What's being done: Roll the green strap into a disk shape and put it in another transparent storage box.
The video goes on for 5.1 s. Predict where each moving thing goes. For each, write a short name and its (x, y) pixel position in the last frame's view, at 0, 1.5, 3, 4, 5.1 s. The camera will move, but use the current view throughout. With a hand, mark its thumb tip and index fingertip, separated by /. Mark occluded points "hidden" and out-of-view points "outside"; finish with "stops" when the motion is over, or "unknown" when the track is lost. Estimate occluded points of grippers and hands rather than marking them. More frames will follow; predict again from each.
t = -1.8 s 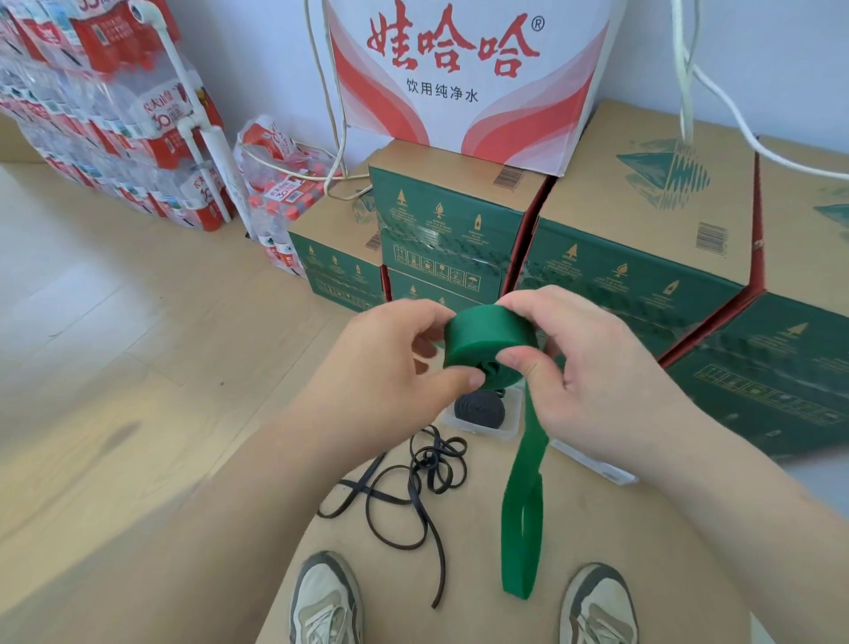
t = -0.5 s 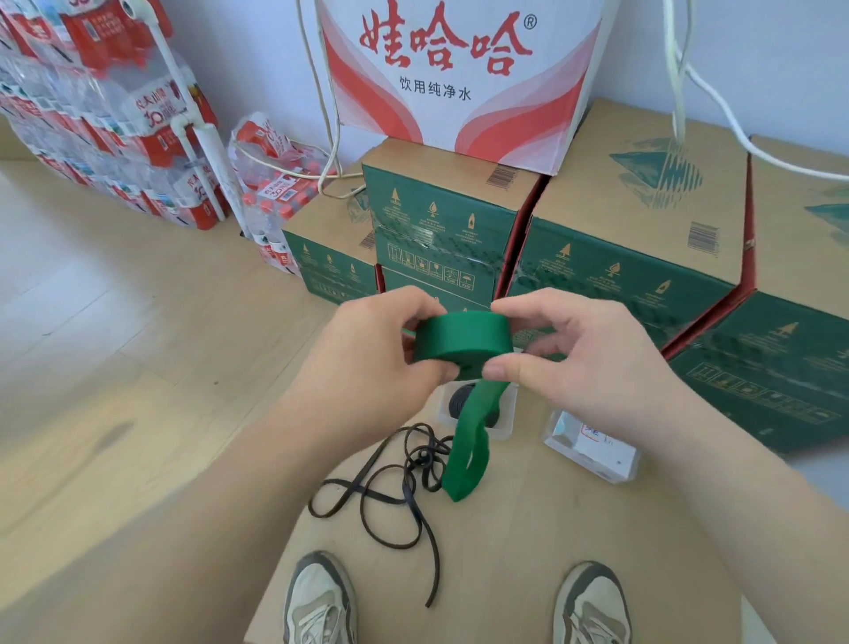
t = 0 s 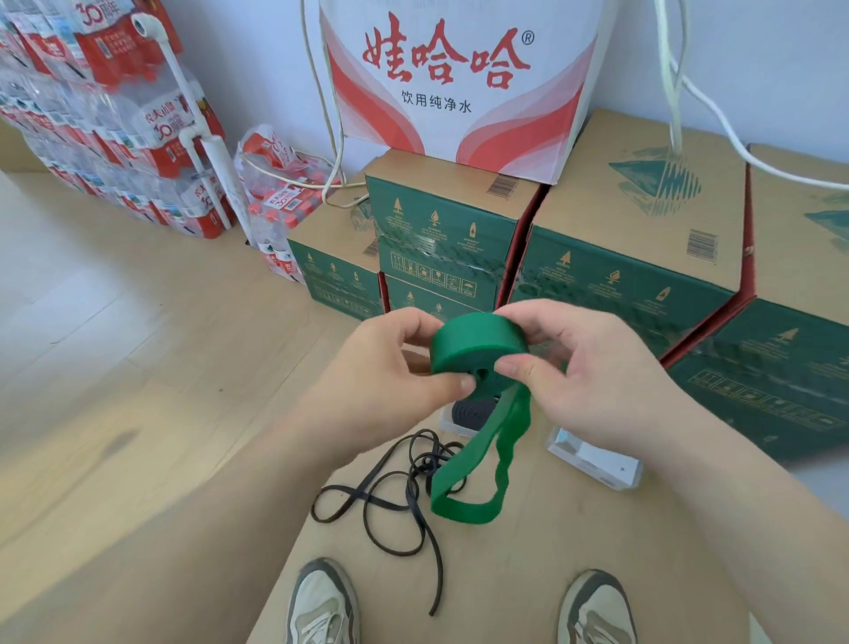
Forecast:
green strap: (479, 356) (471, 355) (460, 348) (462, 369) (464, 359)
left hand: (470, 382)/(459, 343) (463, 372)/(457, 344) (436, 354)/(442, 321) (442, 375)/(449, 335) (431, 363)/(432, 329)
right hand: (503, 361)/(486, 328) (505, 345)/(496, 304) (514, 347)/(505, 296) (499, 381)/(487, 327) (505, 369)/(487, 344)

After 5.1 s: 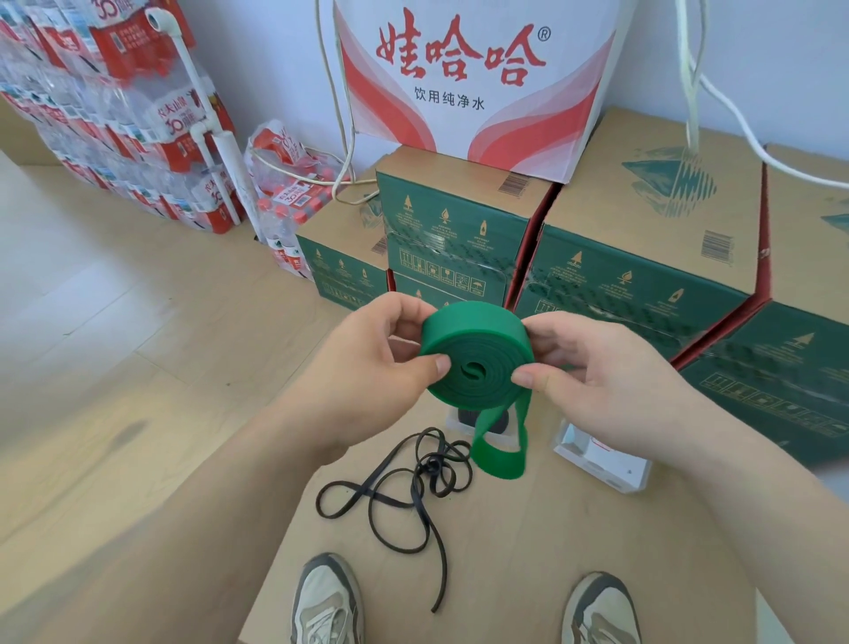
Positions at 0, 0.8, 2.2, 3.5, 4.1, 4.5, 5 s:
green strap: (476, 357) (472, 362) (482, 364) (476, 357) (489, 369) (485, 382) (490, 387)
left hand: (442, 361)/(444, 327) (449, 358)/(453, 324) (451, 381)/(453, 349) (442, 346)/(449, 315) (457, 367)/(458, 326) (466, 378)/(478, 330) (476, 378)/(486, 324)
right hand: (518, 368)/(500, 343) (520, 359)/(519, 346) (514, 378)/(521, 347) (522, 340)/(520, 326) (512, 371)/(539, 351) (495, 381)/(510, 341) (501, 377)/(526, 357)

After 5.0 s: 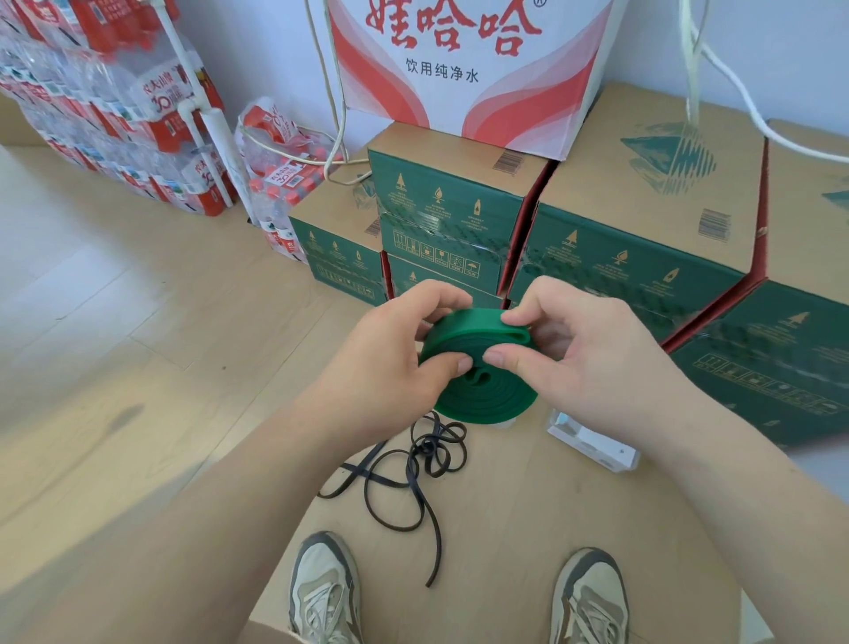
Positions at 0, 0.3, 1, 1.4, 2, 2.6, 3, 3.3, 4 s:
green strap: (478, 367) (523, 371) (552, 398) (551, 444) (535, 451) (534, 463) (530, 463) (532, 462) (540, 442)
transparent storage box with white paper in the lid: (593, 444) (593, 444) (593, 444) (590, 417) (576, 424) (572, 434) (571, 438) (568, 434) (577, 416)
left hand: (464, 357)/(475, 303) (508, 344)/(528, 314) (548, 383)/(564, 371) (551, 432)/(557, 428) (531, 439)/(544, 431) (531, 446)/(535, 442) (527, 448)/(531, 443) (530, 448)/(532, 445) (539, 427)/(550, 416)
right hand: (489, 356)/(514, 336) (525, 342)/(552, 328) (559, 388)/(577, 369) (579, 427)/(589, 411) (561, 437)/(578, 420) (557, 443)/(574, 433) (552, 464)/(570, 453) (547, 464)/(573, 452) (594, 399)/(583, 384)

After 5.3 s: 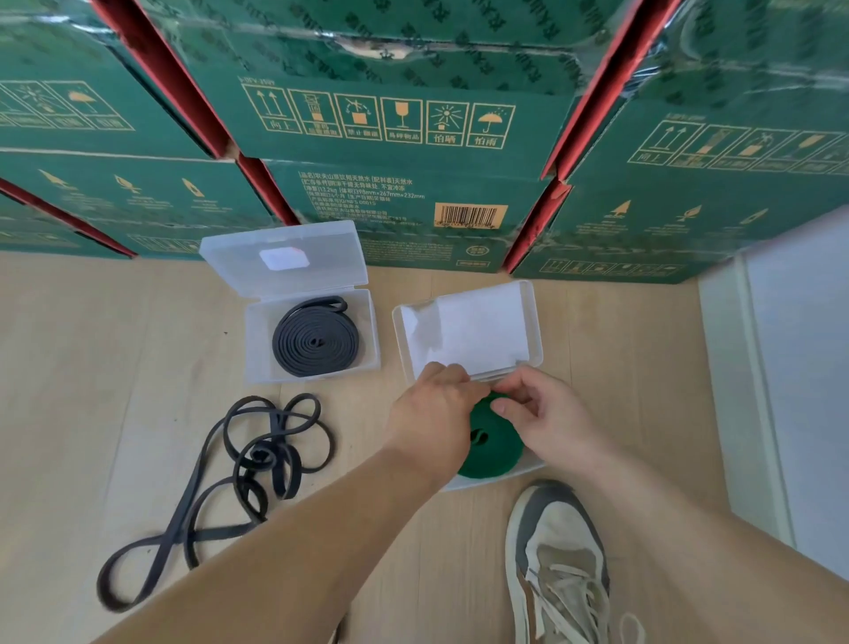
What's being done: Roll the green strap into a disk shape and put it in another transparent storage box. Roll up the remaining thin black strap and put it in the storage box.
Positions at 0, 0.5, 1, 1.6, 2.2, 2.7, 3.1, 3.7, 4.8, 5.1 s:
green strap: (486, 437) (493, 437) (493, 437) (488, 436) (481, 399) stops
thin black strap: (249, 467) (249, 467) (249, 467) (249, 467) (249, 467) (237, 484) (209, 488) (196, 510) outside hidden
transparent storage box with white paper in the lid: (474, 372) (474, 372) (474, 372) (476, 389) (489, 349) (491, 361) stops
left hand: (460, 407)/(490, 394) (460, 456)/(477, 438) (457, 451)/(472, 438) (417, 434)/(428, 429) (407, 418)/(425, 395) (238, 477)/(261, 455) (219, 459)/(214, 411) (214, 458)/(235, 468) (31, 642)/outside unknown
right hand: (495, 402)/(494, 400) (508, 397)/(525, 424) (504, 466)/(494, 384) (490, 452)/(488, 394) (481, 355)/(494, 368) (315, 409)/(319, 418) (282, 438)/(285, 417) (265, 481)/(249, 449) outside unknown

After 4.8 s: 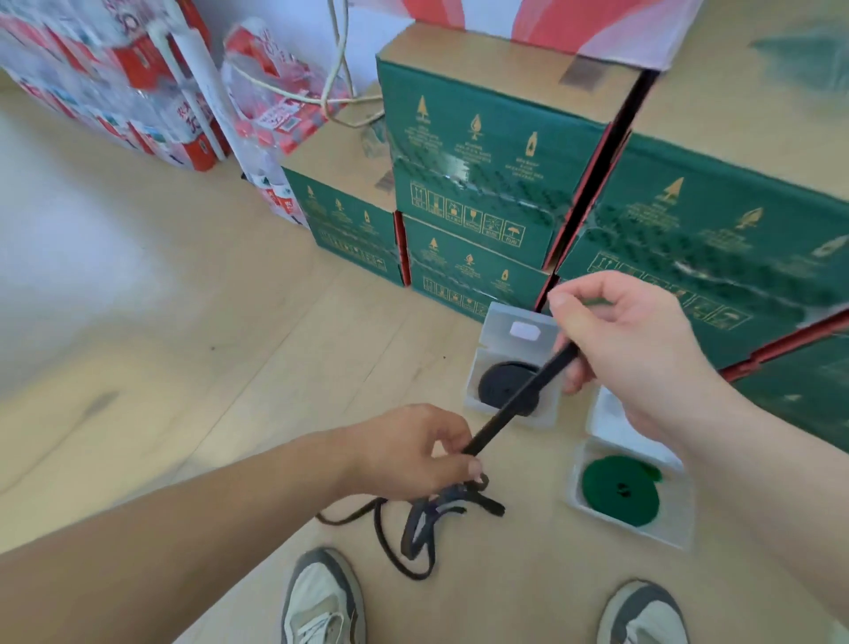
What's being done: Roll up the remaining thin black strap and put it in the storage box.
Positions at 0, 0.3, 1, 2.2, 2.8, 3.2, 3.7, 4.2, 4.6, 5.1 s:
thin black strap: (458, 471) (455, 582) (548, 483) (597, 516) (562, 405) (659, 426) (613, 332) (600, 420) (604, 377) (617, 423)
left hand: (484, 460)/(458, 469) (630, 395)/(564, 426) (526, 515)/(515, 534) (699, 384)/(753, 287) (478, 454)/(498, 465) (664, 414)/(707, 363) (476, 419)/(497, 401) (529, 535)/(535, 537) (616, 482)/(588, 417) (500, 457)/(528, 446)
right hand: (560, 301)/(554, 309) (662, 344)/(598, 304) outside/(848, 416) (715, 449)/(709, 314) (810, 283)/outside (652, 489)/(669, 428) (719, 426)/(709, 360) (760, 312)/(735, 356) (749, 350)/(725, 371) (772, 497)/(683, 437)

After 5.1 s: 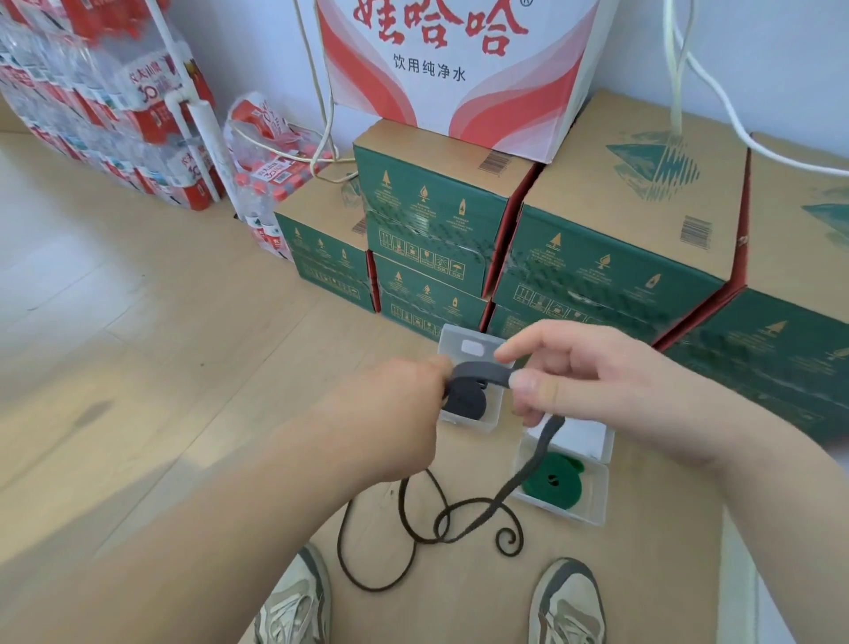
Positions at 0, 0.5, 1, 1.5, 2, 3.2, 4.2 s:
thin black strap: (480, 373) (476, 351) (482, 339) (466, 366) (492, 370) (465, 345) (443, 371)
left hand: (421, 405)/(436, 395) (471, 395)/(469, 382) (453, 383)/(439, 389) (461, 392)/(472, 374) (456, 379)/(467, 378) (450, 352)/(491, 291) (428, 386)/(432, 377)
right hand: (510, 378)/(499, 370) (495, 347)/(490, 358) (496, 397)/(486, 329) (485, 356)/(492, 364) (521, 422)/(522, 379) (464, 383)/(471, 364) (465, 354)/(461, 361)

